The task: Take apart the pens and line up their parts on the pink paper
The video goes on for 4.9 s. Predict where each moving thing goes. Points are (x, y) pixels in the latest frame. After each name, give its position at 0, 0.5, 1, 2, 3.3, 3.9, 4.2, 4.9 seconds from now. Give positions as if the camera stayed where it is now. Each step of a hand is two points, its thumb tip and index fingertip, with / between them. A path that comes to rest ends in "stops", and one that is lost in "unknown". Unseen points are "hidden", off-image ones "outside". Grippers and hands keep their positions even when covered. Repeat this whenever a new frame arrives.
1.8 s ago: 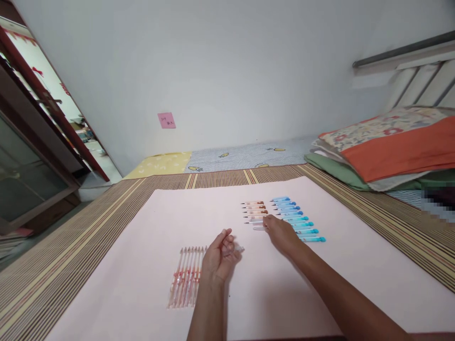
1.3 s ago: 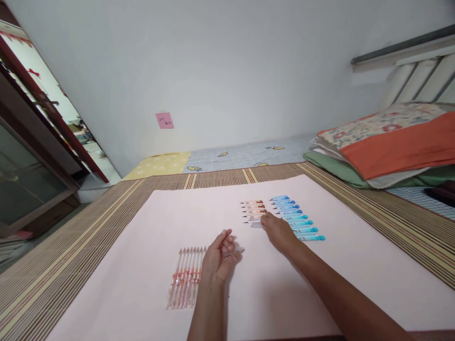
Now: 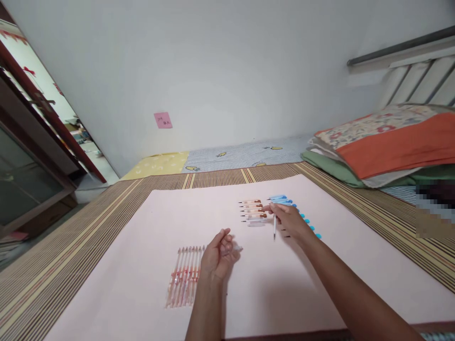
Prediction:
white pen refill with tip: (274, 226) (256, 229) (257, 229) (255, 228) (249, 229) (248, 227) (247, 228) (253, 227)
right hand: (269, 202)/(264, 210) (262, 222)/(262, 227) (270, 228)/(266, 231) (268, 224)/(266, 229) (253, 224)/(252, 229) (252, 223)/(251, 229) (252, 223)/(251, 229) (254, 227)/(250, 227)

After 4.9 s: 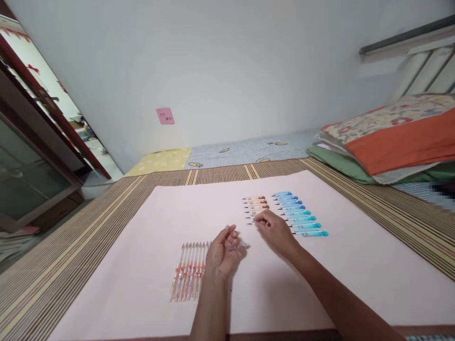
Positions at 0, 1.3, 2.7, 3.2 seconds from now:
translucent white pen barrel: (240, 246) (263, 229) (264, 225) (263, 225)
right hand: (258, 224)/(254, 224) (279, 231)/(272, 232) (274, 224)/(272, 229) (273, 223)/(271, 228)

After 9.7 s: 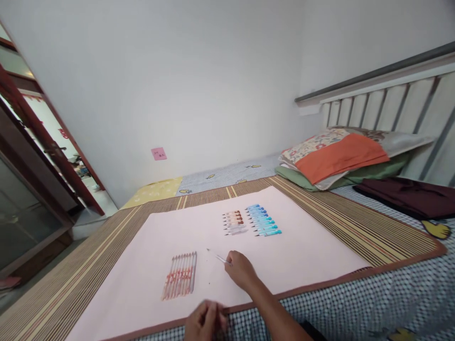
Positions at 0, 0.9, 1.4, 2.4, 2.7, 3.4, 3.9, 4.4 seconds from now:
translucent white pen barrel: (222, 260) (215, 243) (227, 239) (227, 242) (225, 240) stops
right hand: (229, 265)/(228, 266) (221, 241)/(221, 244) (221, 238)/(223, 244) (218, 241)/(221, 246) (221, 238)/(220, 243) (220, 238)/(219, 242) (221, 238)/(221, 242) (223, 235)/(225, 246)

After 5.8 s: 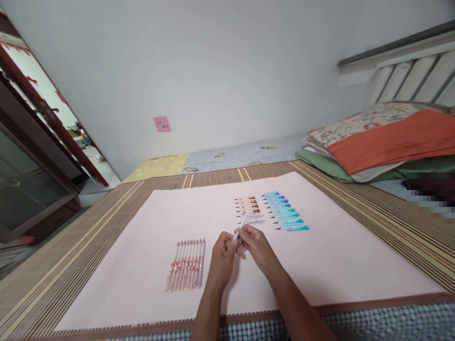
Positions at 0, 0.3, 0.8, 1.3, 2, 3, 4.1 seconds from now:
translucent white pen barrel: (242, 225) (245, 226) (239, 229) (241, 229) (243, 234) stops
left hand: (240, 238)/(237, 246) (239, 236)/(239, 248) (234, 235)/(238, 248) (233, 234)/(239, 248) (234, 233)/(241, 250) (224, 228)/(231, 245) (220, 230)/(222, 243)

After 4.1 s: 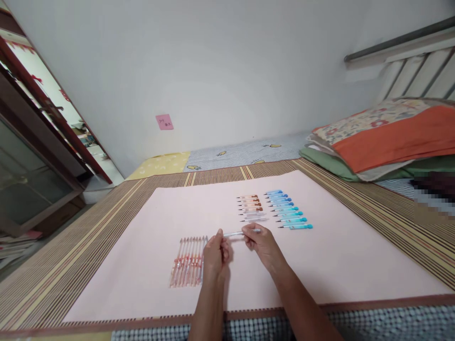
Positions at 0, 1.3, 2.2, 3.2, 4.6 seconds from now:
translucent white pen barrel: (247, 232) (258, 219) (236, 239) (246, 256) (247, 258)
white pen refill with tip: hidden (234, 227) (224, 222) (241, 228) (242, 238)
left hand: (222, 228)/(225, 240) (219, 231)/(222, 238) (216, 230)/(220, 231) (228, 233)/(232, 240) (237, 236)/(236, 240)
right hand: (242, 227)/(244, 231) (260, 217)/(263, 217) (233, 239)/(233, 238) (242, 226)/(243, 225) (246, 238)/(242, 241)

